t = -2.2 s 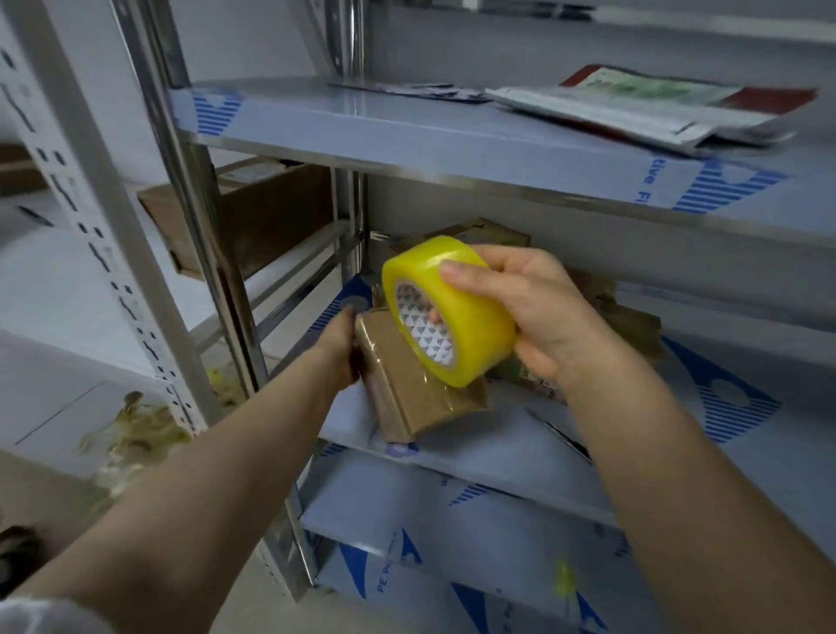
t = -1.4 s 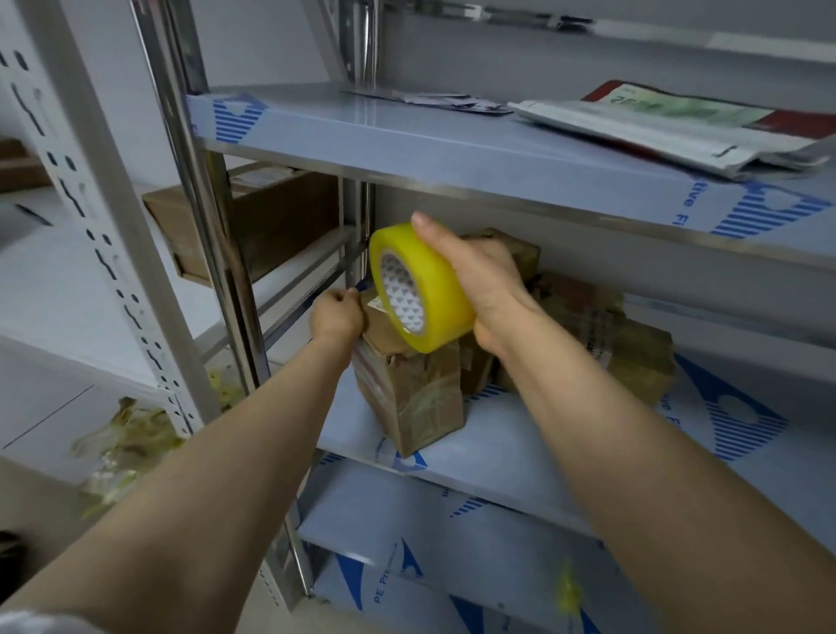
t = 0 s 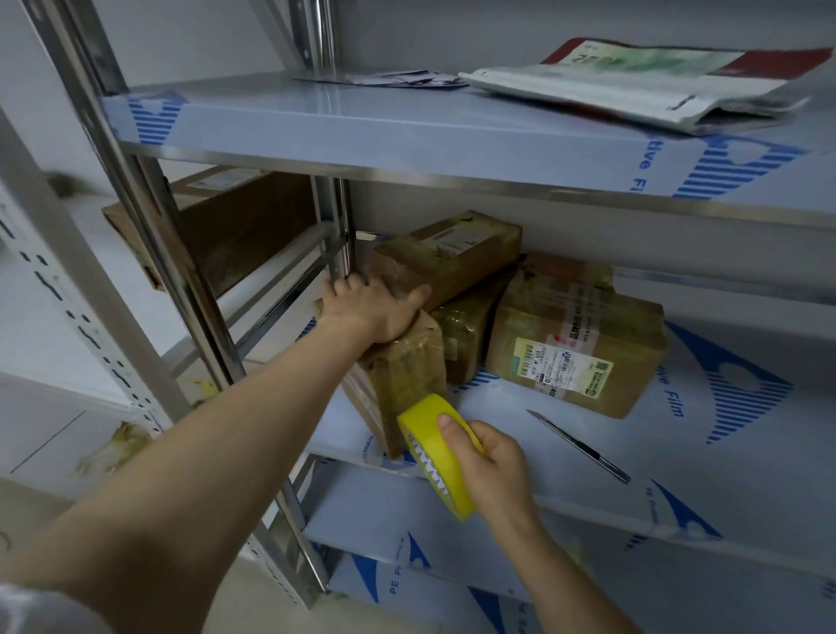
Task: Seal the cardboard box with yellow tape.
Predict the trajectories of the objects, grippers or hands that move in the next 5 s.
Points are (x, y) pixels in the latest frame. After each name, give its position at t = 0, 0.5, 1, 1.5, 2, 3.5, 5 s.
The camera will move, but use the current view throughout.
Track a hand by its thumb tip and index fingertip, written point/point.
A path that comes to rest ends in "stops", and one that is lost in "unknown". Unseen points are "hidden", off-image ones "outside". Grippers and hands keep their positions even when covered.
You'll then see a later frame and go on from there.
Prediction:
yellow tape roll: (439, 456) (438, 442) (445, 445) (380, 342) (412, 363) (466, 509) (465, 514)
small taped cardboard box: (392, 370) (394, 369) (391, 373) (391, 406) (387, 408) (410, 407) (396, 397)
left hand: (425, 286)/(369, 269) (449, 289)/(391, 276) (414, 341)/(394, 297) (344, 317)/(339, 326) (359, 319)/(353, 322) (432, 302)/(393, 298) (472, 415)/(422, 350)
right hand: (438, 417)/(449, 463) (435, 401)/(447, 443) (436, 393)/(439, 429) (348, 283)/(363, 317) (391, 318)/(393, 336) (458, 459)/(486, 506) (461, 452)/(468, 496)

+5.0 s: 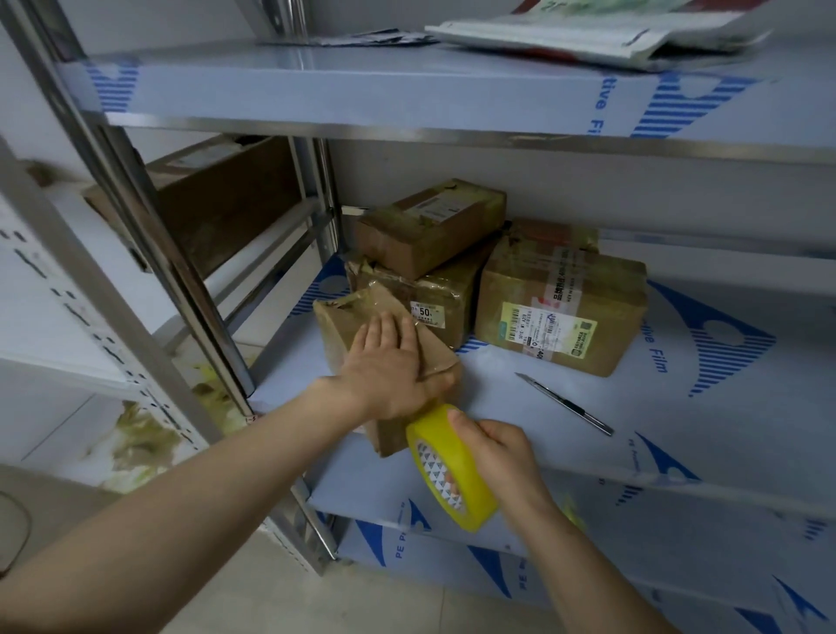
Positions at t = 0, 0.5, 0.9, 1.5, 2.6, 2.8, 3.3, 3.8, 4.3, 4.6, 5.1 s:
yellow tape roll: (452, 467) (474, 371) (377, 261) (487, 365) (436, 424) (436, 422) (436, 423) (446, 404) (375, 292) (372, 293) (436, 471)
small taped cardboard box: (383, 362) (391, 358) (382, 353) (388, 340) (396, 345) (387, 343) (393, 340) (390, 341) (389, 373) (389, 375) (387, 359)
left hand: (456, 375)/(407, 317) (404, 283)/(401, 285) (345, 261)/(342, 273) (361, 249)/(357, 261) (452, 253)/(393, 250) (460, 280)/(399, 241) (381, 226)/(372, 235) (409, 319)/(397, 250) (335, 282)/(341, 293) (335, 281)/(343, 294) (341, 276)/(345, 286)
right hand: (447, 410)/(454, 451) (474, 349)/(455, 343) (355, 187)/(369, 226) (467, 298)/(460, 344) (433, 377)/(438, 413) (434, 378)/(437, 412) (434, 375)/(439, 409) (431, 361)/(434, 378) (355, 235)/(366, 269) (356, 257)/(359, 283) (423, 427)/(440, 473)

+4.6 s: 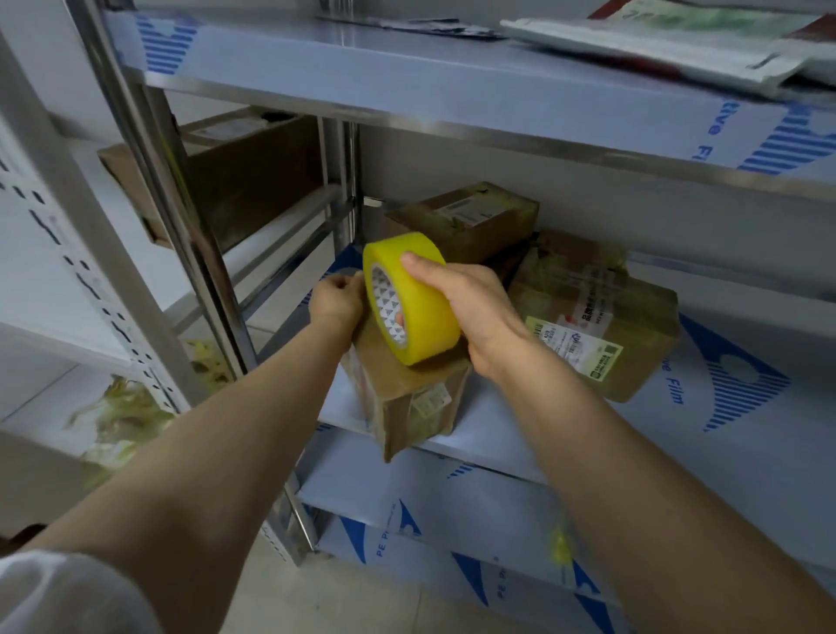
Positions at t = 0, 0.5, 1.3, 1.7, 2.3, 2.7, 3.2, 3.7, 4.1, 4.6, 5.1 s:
yellow tape roll: (410, 298) (462, 493) (448, 473) (450, 470) (521, 370) (390, 254) (420, 321) (420, 425) (413, 441) (417, 429) (453, 358)
small taped cardboard box: (405, 379) (404, 362) (404, 363) (403, 363) (402, 372) (393, 355) (387, 361) (392, 320) (397, 330) (403, 328) (411, 402)
left hand: (359, 277)/(365, 290) (367, 272)/(369, 282) (383, 261)/(368, 270) (468, 323)/(423, 277) (416, 314)/(431, 305) (336, 248)/(346, 266) (341, 247)/(350, 266) (343, 246)/(350, 271) (343, 248)/(342, 268) (415, 336)/(405, 282) (392, 295)/(405, 296)
right hand: (399, 258)/(397, 285) (453, 446)/(464, 495) (442, 434)/(451, 474) (442, 419)/(441, 452) (518, 345)/(497, 341) (378, 211)/(384, 227) (389, 243)/(398, 285) (406, 354)/(394, 377) (395, 396)/(393, 416) (404, 377)/(401, 399) (452, 337)/(427, 321)

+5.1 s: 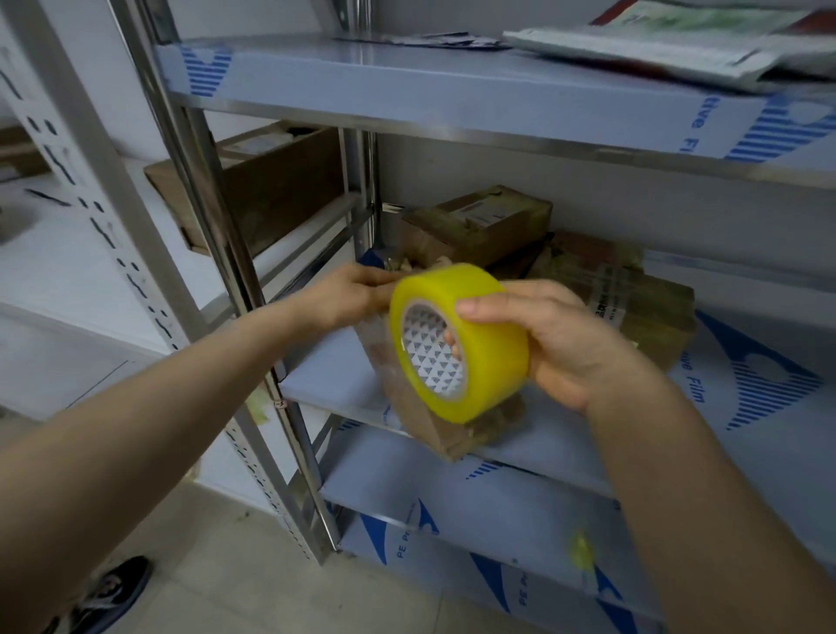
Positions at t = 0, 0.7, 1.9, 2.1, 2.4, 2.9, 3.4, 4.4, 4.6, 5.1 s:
yellow tape roll: (458, 342) (400, 334) (480, 474) (478, 474) (479, 476) (473, 476) (465, 470) stops
small taped cardboard box: (425, 392) (406, 378) (429, 360) (435, 362) (434, 363) (435, 349) (438, 349) stops
left hand: (406, 291)/(418, 292) (342, 299)/(351, 304) (386, 272)/(380, 285) (418, 277)/(381, 278) (470, 306)/(424, 272) (509, 367)/(480, 308) (464, 393)/(453, 350) (409, 290)/(398, 286) (407, 282)/(392, 276) (487, 313)/(435, 282)
right hand: (456, 321)/(435, 310) (362, 277)/(382, 320) (462, 426)/(491, 459) (458, 418)/(494, 454) (458, 419)/(482, 460) (458, 414)/(473, 453) (452, 409)/(457, 445) (459, 421)/(459, 439) (455, 418)/(460, 444) (452, 415)/(456, 432)

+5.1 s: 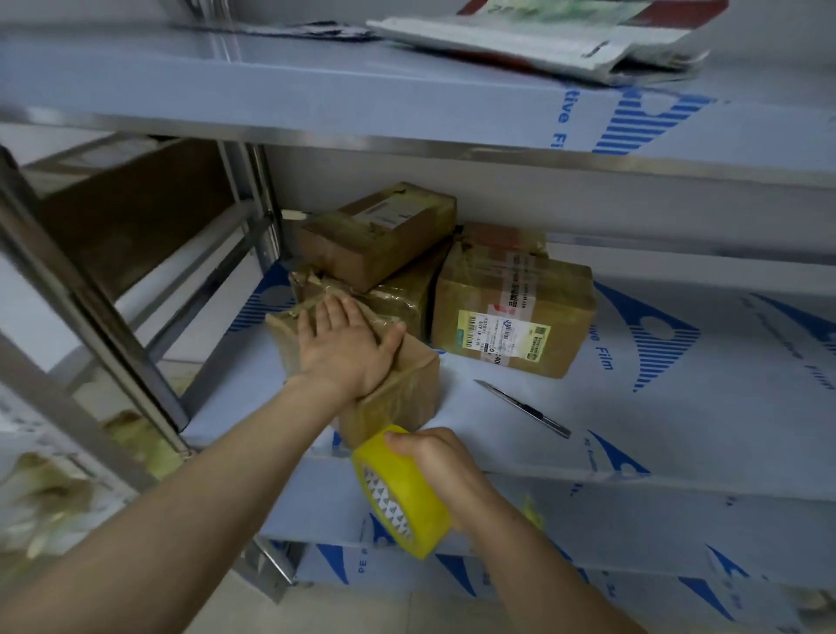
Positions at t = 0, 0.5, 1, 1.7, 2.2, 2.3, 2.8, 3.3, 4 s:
yellow tape roll: (401, 492) (404, 489) (409, 481) (404, 470) (417, 468) (425, 481) (425, 487) (421, 485) (424, 475)
slim utility knife: (524, 408) (524, 408) (524, 408) (501, 355) (362, 372) (361, 371) (401, 368) (409, 399) (457, 411)
left hand: (401, 321)/(344, 293) (410, 399)/(379, 330) (395, 424)/(401, 436) (378, 416)/(376, 418) (393, 422)/(377, 417) (398, 426)/(386, 426) (385, 438)/(393, 439) (382, 437)/(391, 433) (386, 422)/(375, 435)
right hand: (380, 435)/(387, 449) (392, 441)/(389, 444) (385, 431)/(388, 448) (507, 388)/(495, 367) (362, 384)/(344, 356) (361, 387)/(345, 359) (400, 361)/(380, 358) (426, 388)/(412, 382) (464, 398)/(468, 396)

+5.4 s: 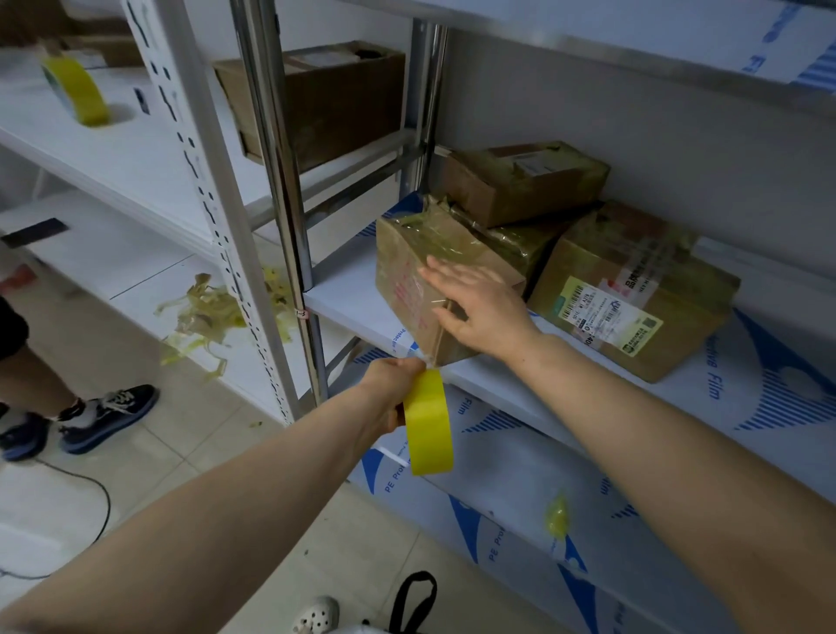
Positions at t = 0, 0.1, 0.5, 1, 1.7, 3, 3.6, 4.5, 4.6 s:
yellow tape roll: (427, 421) (422, 416) (412, 401) (401, 377) (388, 364) (596, 460) (635, 409) stops
left hand: (429, 363)/(423, 368) (424, 358)/(420, 365) (412, 349)/(411, 353) (403, 325)/(402, 332) (400, 312)/(393, 318) (627, 400)/(609, 409) (654, 363)/(646, 364) (645, 340)/(646, 347) (645, 340)/(644, 348)
right hand: (434, 302)/(419, 259) (431, 303)/(417, 260) (432, 312)/(437, 281) (426, 284)/(429, 248) (427, 276)/(431, 236) (638, 415)/(637, 403) (680, 380)/(686, 370) (667, 359)/(666, 343) (663, 358)/(664, 341)

